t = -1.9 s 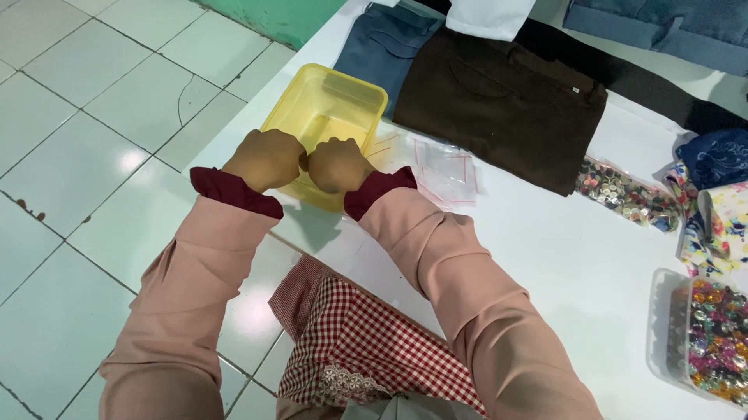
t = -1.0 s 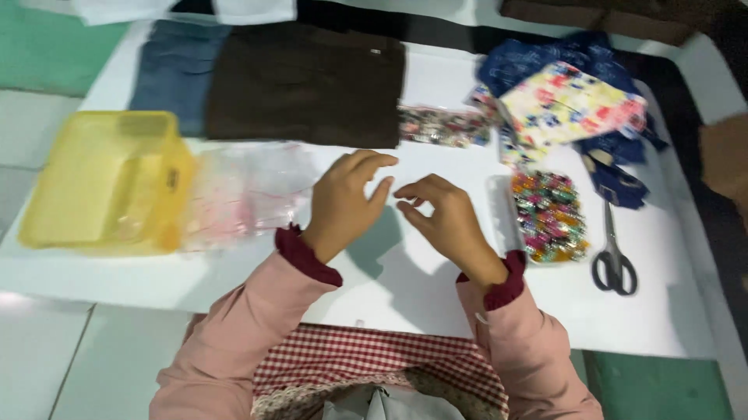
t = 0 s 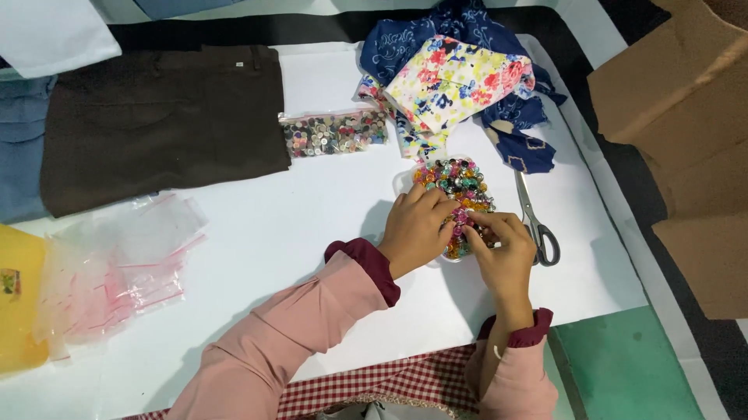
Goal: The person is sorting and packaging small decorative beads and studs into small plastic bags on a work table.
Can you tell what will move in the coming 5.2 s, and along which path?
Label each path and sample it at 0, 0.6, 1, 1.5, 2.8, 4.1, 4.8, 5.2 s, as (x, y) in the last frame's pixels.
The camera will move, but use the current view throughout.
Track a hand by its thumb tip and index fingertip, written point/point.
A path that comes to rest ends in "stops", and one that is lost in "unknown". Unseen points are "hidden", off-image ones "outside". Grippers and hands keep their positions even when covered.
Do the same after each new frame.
pink bead: hidden hidden (451, 218) (337, 225) (314, 217) stops
pink bead: hidden hidden hidden (358, 227) (324, 216) stops
left hand: (450, 223)/(454, 206) (455, 220)/(459, 213) (452, 220)/(456, 211) (335, 233)/(338, 222) (313, 223)/(313, 212) (450, 223)/(448, 210) (454, 224)/(451, 214) (431, 228)/(429, 219)
right hand: (466, 228)/(473, 214) (463, 223)/(466, 218) (466, 223)/(469, 215) (359, 232)/(350, 220) (329, 221)/(318, 194) (457, 237)/(464, 229) (460, 233)/(465, 230) (455, 228)/(460, 225)

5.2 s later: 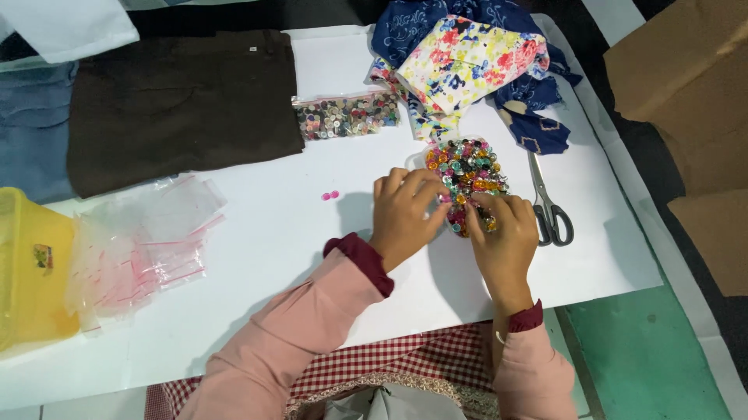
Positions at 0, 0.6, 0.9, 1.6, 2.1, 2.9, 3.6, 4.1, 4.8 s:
pink bead: (444, 198) (328, 215) (328, 208) stops
pink bead: hidden (358, 204) (351, 203) (337, 201) stops
pink bead: hidden hidden hidden hidden hidden hidden (455, 217) (426, 219) (328, 217)
left hand: (444, 205)/(443, 195) (329, 218)/(325, 213) (326, 214)/(322, 207) (329, 211)/(324, 201) (341, 219)/(339, 206) (451, 225)/(445, 219) (451, 223)/(446, 218) (423, 225)/(418, 219) (324, 220)/(319, 219)
right hand: (468, 204)/(473, 200) (363, 207)/(355, 200) (350, 204)/(344, 197) (346, 206)/(339, 197) (357, 208)/(350, 199) (466, 226)/(466, 215) (462, 223)/(465, 212) (453, 213)/(460, 209) (353, 210)/(355, 207)

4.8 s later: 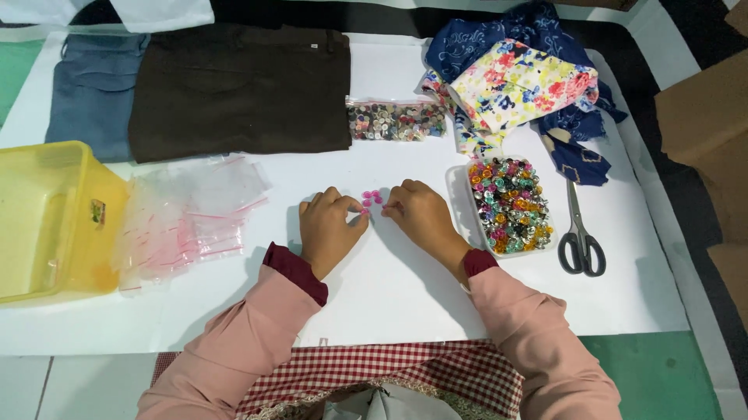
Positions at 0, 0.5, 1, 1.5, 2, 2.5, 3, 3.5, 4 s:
pink bead: hidden hidden hidden hidden hidden (490, 235) (491, 234) (401, 221) (367, 220)
pink bead: hidden hidden hidden hidden hidden (504, 230) (503, 232) (459, 216) (383, 216)
left hand: (361, 215)/(356, 213) (363, 215)/(358, 211) (361, 215)/(358, 211) (382, 227)/(381, 218) (471, 249)/(472, 241) (493, 241)/(487, 235) (495, 237)/(491, 232) (400, 228)/(396, 222) (368, 224)/(361, 221)
right hand: (390, 210)/(393, 206) (387, 210)/(390, 205) (388, 210)/(389, 207) (404, 213)/(404, 209) (508, 230)/(506, 221) (510, 241)/(508, 227) (506, 238)/(507, 227) (463, 226)/(464, 217) (389, 217)/(389, 212)

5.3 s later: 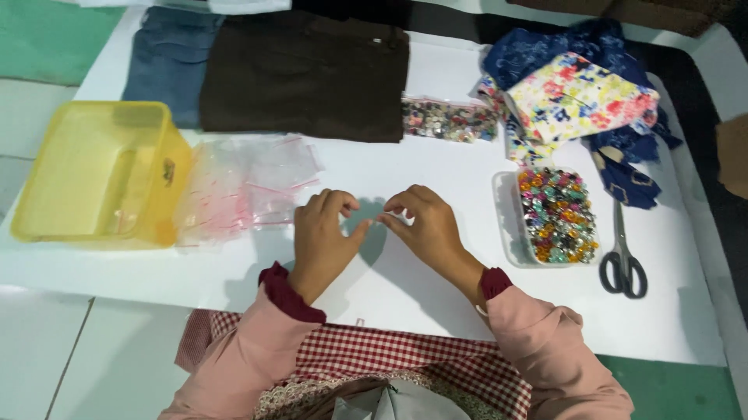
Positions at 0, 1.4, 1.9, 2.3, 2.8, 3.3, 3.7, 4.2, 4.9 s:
small clear zip bag: hidden (185, 237) (343, 185) (403, 152) (394, 169) (398, 180) (394, 175) (387, 170) (388, 172)
pink bead: (413, 188) (413, 188) (413, 188) (413, 188) (413, 188) (413, 188) (413, 188) (413, 188) (415, 155)
left hand: (367, 227)/(354, 212) (190, 245)/(169, 238) (340, 194)/(337, 185) (399, 159)/(390, 161) (384, 173)/(383, 179) (413, 196)/(409, 158) (401, 185)/(397, 157) (402, 177)/(391, 152) (407, 185)/(396, 153)
right hand: (384, 216)/(388, 210) (205, 231)/(198, 225) (353, 177)/(350, 174) (415, 152)/(416, 137) (400, 171)/(399, 164) (408, 183)/(399, 177) (411, 165)/(408, 160) (424, 183)/(414, 176) (415, 161)/(413, 148)

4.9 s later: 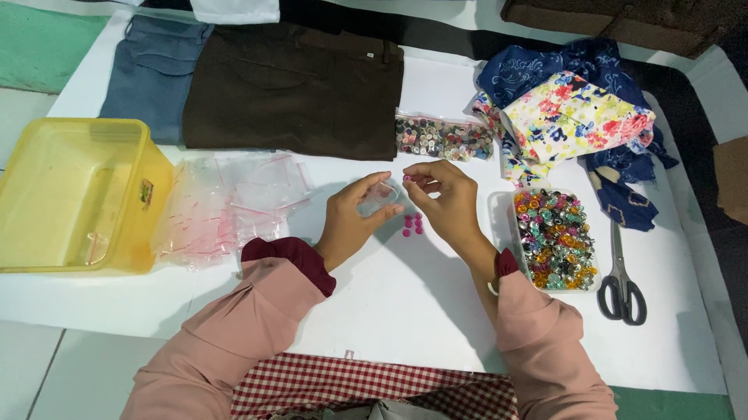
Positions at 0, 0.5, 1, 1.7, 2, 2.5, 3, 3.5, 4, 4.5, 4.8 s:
pink bead: (408, 178) (388, 190) hidden hidden hidden hidden hidden hidden hidden hidden hidden
pink bead: (408, 217) (408, 217) (408, 217) (413, 208) (404, 187) (391, 191) hidden hidden hidden hidden hidden
pink bead: (418, 223) (418, 223) (418, 223) (418, 223) (418, 223) (418, 223) (418, 223) (425, 224) (418, 190) (396, 195) hidden
right hand: (408, 185)/(406, 172) (393, 195)/(391, 182) (420, 214)/(410, 205) (416, 214)/(408, 203) (403, 192)/(405, 179) (393, 195)/(397, 186) (416, 193)/(412, 183) (423, 240)/(414, 223) (418, 197)/(416, 185) (394, 198)/(398, 186) (410, 188)/(413, 176)

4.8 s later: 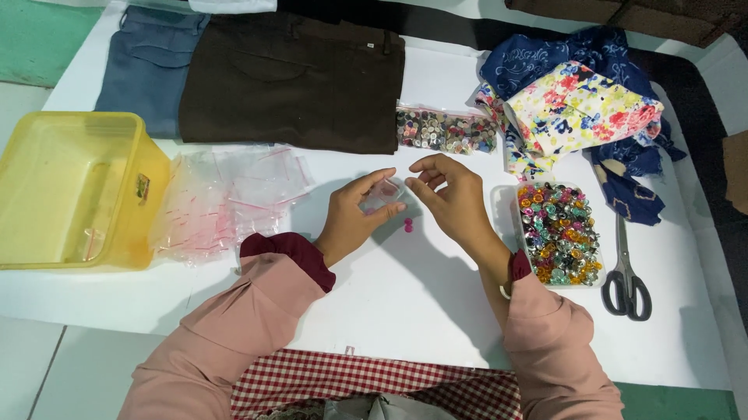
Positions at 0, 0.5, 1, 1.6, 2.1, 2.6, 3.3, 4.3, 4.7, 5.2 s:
small clear zip bag: (382, 195) (380, 195) (381, 194) (381, 195) (381, 198) (393, 208) (384, 218) (51, 206) (120, 219) hidden
pink bead: (408, 222) (408, 215) (415, 191) (392, 182) hidden hidden hidden hidden hidden hidden
left hand: (403, 207)/(395, 172) (403, 207)/(393, 170) (403, 207)/(393, 171) (403, 210)/(393, 181) (401, 208)/(392, 168) (404, 200)/(401, 163) (392, 232)/(394, 223) outside (65, 221)/(57, 205) (89, 232)/(98, 229)
right hand: (410, 181)/(413, 170) (402, 228)/(411, 217) (417, 198)/(410, 187) (397, 185)/(393, 177) (410, 195)/(395, 188) (394, 192)/(395, 188) (383, 199)/(390, 175) (71, 186)/(75, 181) (134, 205)/(139, 208) (133, 213)/(141, 225)

